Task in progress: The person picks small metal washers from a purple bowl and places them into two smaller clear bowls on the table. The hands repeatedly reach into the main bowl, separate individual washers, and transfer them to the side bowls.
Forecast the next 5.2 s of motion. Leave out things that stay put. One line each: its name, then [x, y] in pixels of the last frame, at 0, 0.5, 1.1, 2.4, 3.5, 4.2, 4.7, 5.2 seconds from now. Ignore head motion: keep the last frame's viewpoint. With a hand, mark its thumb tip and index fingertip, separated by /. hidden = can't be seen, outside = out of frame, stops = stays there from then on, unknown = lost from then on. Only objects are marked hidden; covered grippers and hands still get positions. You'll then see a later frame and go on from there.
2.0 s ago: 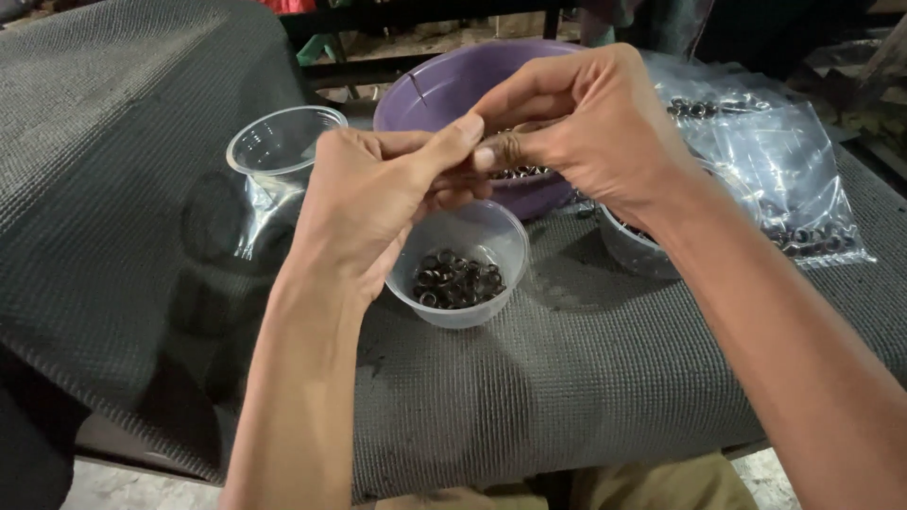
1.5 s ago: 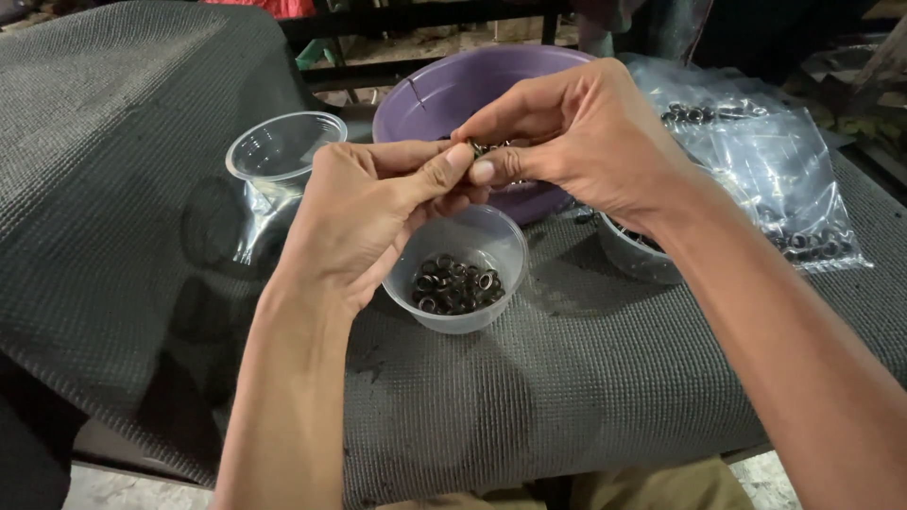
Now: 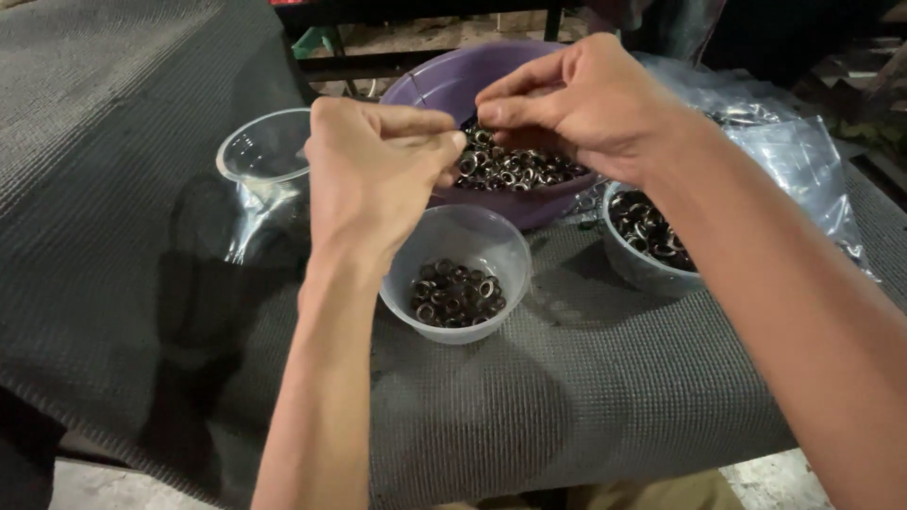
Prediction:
small dark metal washer: hidden [497, 109] [500, 122] [481, 94] hidden hidden hidden hidden
left hand: [469, 137]/[460, 123] [499, 109]/[497, 93] [326, 93]/[325, 61] [488, 103]/[455, 67] [463, 113]/[478, 104] [521, 144]/[500, 107] [500, 106]/[501, 90] [489, 124]/[486, 98]
right hand: [481, 117]/[480, 108] [505, 105]/[492, 88] [505, 106]/[492, 91] [492, 111]/[482, 100] [507, 107]/[507, 98] [493, 103]/[491, 103] [509, 100]/[497, 96] [489, 113]/[475, 115]

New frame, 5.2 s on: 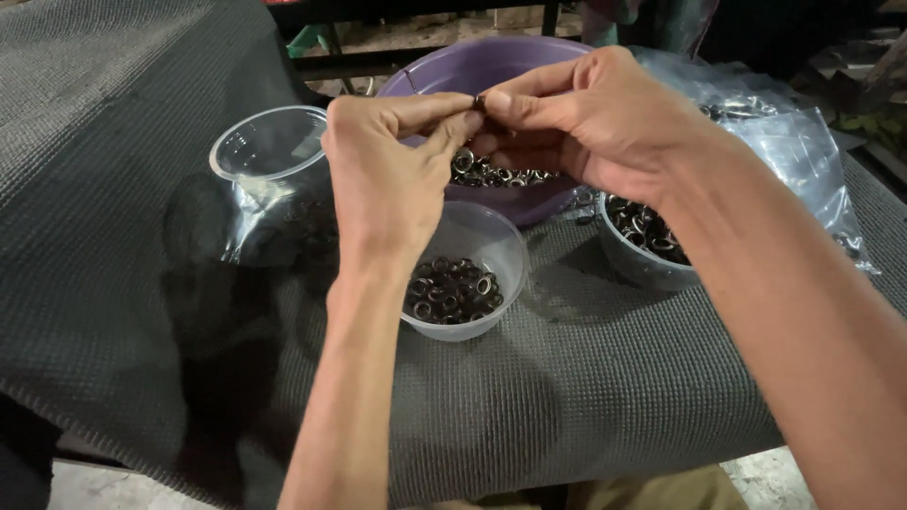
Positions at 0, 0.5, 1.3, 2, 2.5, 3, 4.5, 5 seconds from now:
small dark metal washer: [479, 102] [456, 182] hidden hidden hidden hidden hidden hidden
small dark metal washer: hidden hidden hidden hidden hidden [493, 75] hidden [510, 100]
left hand: [483, 118]/[480, 92] [450, 191]/[457, 186] [488, 124]/[499, 100] [329, 111]/[329, 154] [371, 107]/[382, 136] [501, 87]/[496, 65] [503, 99]/[497, 93] [483, 103]/[482, 91]
right hand: [483, 108]/[469, 110] [482, 107]/[483, 110] [498, 132]/[490, 109] [487, 173]/[488, 160] [486, 172]/[487, 173] [497, 83]/[489, 83] [495, 120]/[495, 99] [508, 115]/[512, 81]

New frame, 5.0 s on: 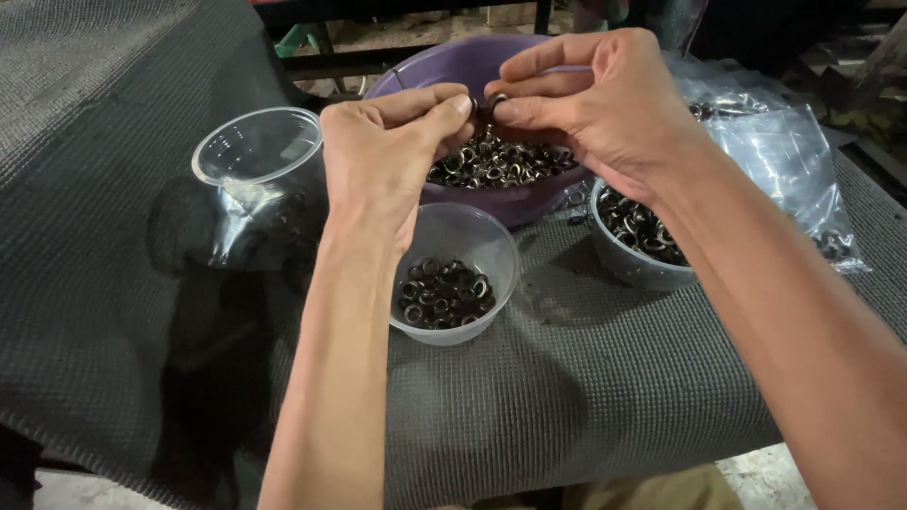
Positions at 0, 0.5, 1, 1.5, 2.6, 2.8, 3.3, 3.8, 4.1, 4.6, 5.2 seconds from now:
heap of dark metal washers: [499, 160] [499, 160] [499, 160] [499, 160] [498, 144] [502, 148] [506, 147] [509, 156] [507, 157] [502, 131] [492, 152]
small dark metal washer: [473, 106] [471, 104] [468, 101] [450, 127] hidden hidden hidden hidden hidden hidden hidden
left hand: [470, 104]/[469, 91] [493, 92]/[490, 90] [468, 106]/[474, 95] [445, 148]/[445, 134] [487, 174]/[458, 152] [493, 174]/[464, 152] [473, 115]/[474, 134] [469, 147]/[492, 116] [490, 152]/[440, 155] [452, 124]/[465, 130] [444, 107]/[478, 115]
right hand: [496, 115]/[500, 81] [485, 104]/[505, 71] [499, 89]/[510, 69] [493, 92]/[509, 83] [531, 165]/[548, 136] [535, 173]/[550, 163] [514, 108]/[524, 127] [497, 124]/[532, 113] [505, 135]/[533, 118] [508, 92]/[530, 91] [515, 140]/[520, 100]

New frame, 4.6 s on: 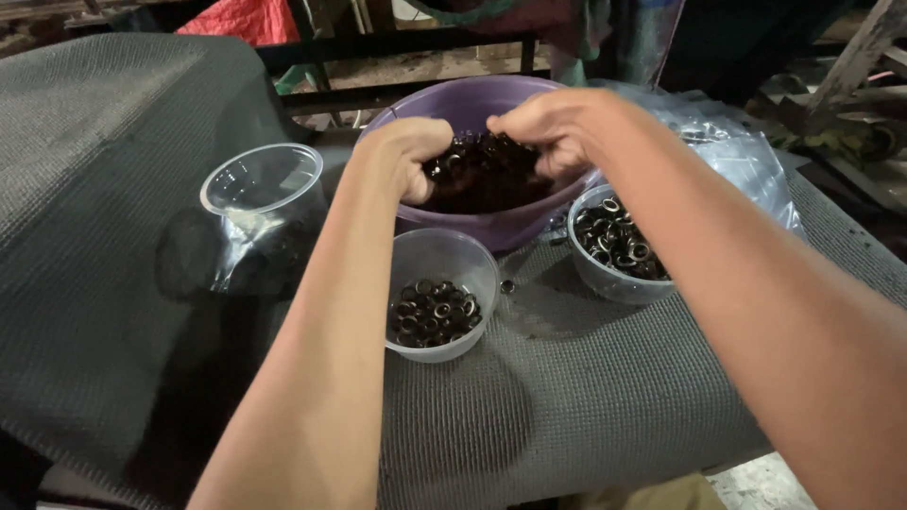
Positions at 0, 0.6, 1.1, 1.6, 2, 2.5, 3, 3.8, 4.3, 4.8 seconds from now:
heap of dark metal washers: [485, 163] [476, 181] [478, 194] stops
small cluster of dark metal washers: hidden hidden hidden hidden hidden hidden hidden [470, 148] [468, 131] [471, 127]
left hand: [441, 156]/[453, 161] [432, 143]/[463, 149] [454, 178]/[470, 180] [461, 173]/[468, 156] [462, 169]/[465, 148] [438, 146]/[441, 137] [426, 171]/[453, 162] [457, 128]/[454, 124] [466, 141]/[452, 123] [476, 134]/[469, 117]
right hand: [491, 128]/[512, 125] [497, 171]/[501, 134] [517, 176]/[538, 196] [516, 289]/[511, 322] [522, 301]/[521, 301] [476, 225]/[472, 219] [486, 194]/[472, 189] [469, 138]/[465, 131] [480, 132]/[471, 117] [477, 124]/[468, 117]

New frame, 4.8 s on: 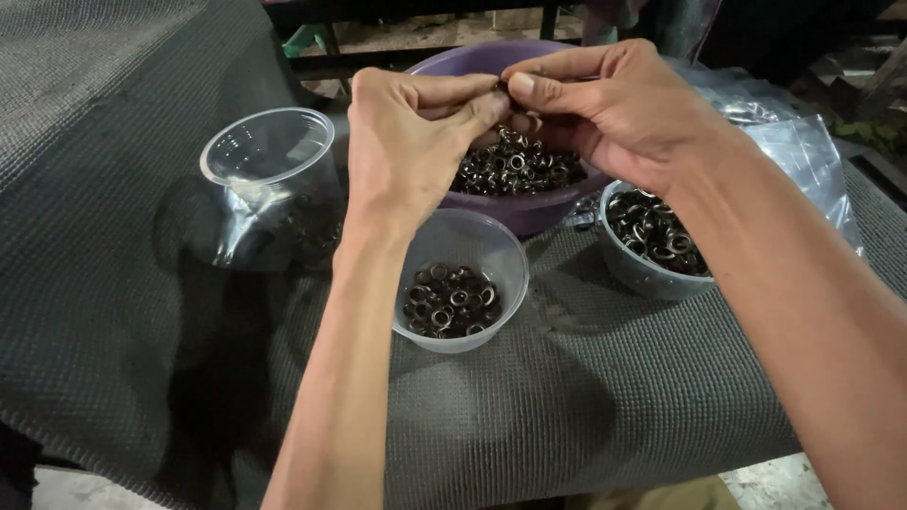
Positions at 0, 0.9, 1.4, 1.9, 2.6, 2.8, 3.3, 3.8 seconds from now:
small cluster of dark metal washers: [505, 91] [503, 95] [507, 105] [499, 112] stops
left hand: [511, 98]/[502, 80] [497, 100]/[489, 90] [499, 117]/[495, 95] [501, 108]/[487, 92] [502, 114]/[485, 88] [490, 99]/[480, 79] [479, 121]/[490, 101] [475, 134]/[464, 122]
right hand: [511, 88]/[500, 79] [515, 93]/[510, 80] [518, 93]/[504, 88] [506, 104]/[501, 90] [505, 108]/[497, 113] [507, 106]/[498, 109] [504, 115]/[496, 111] [504, 107]/[496, 106]

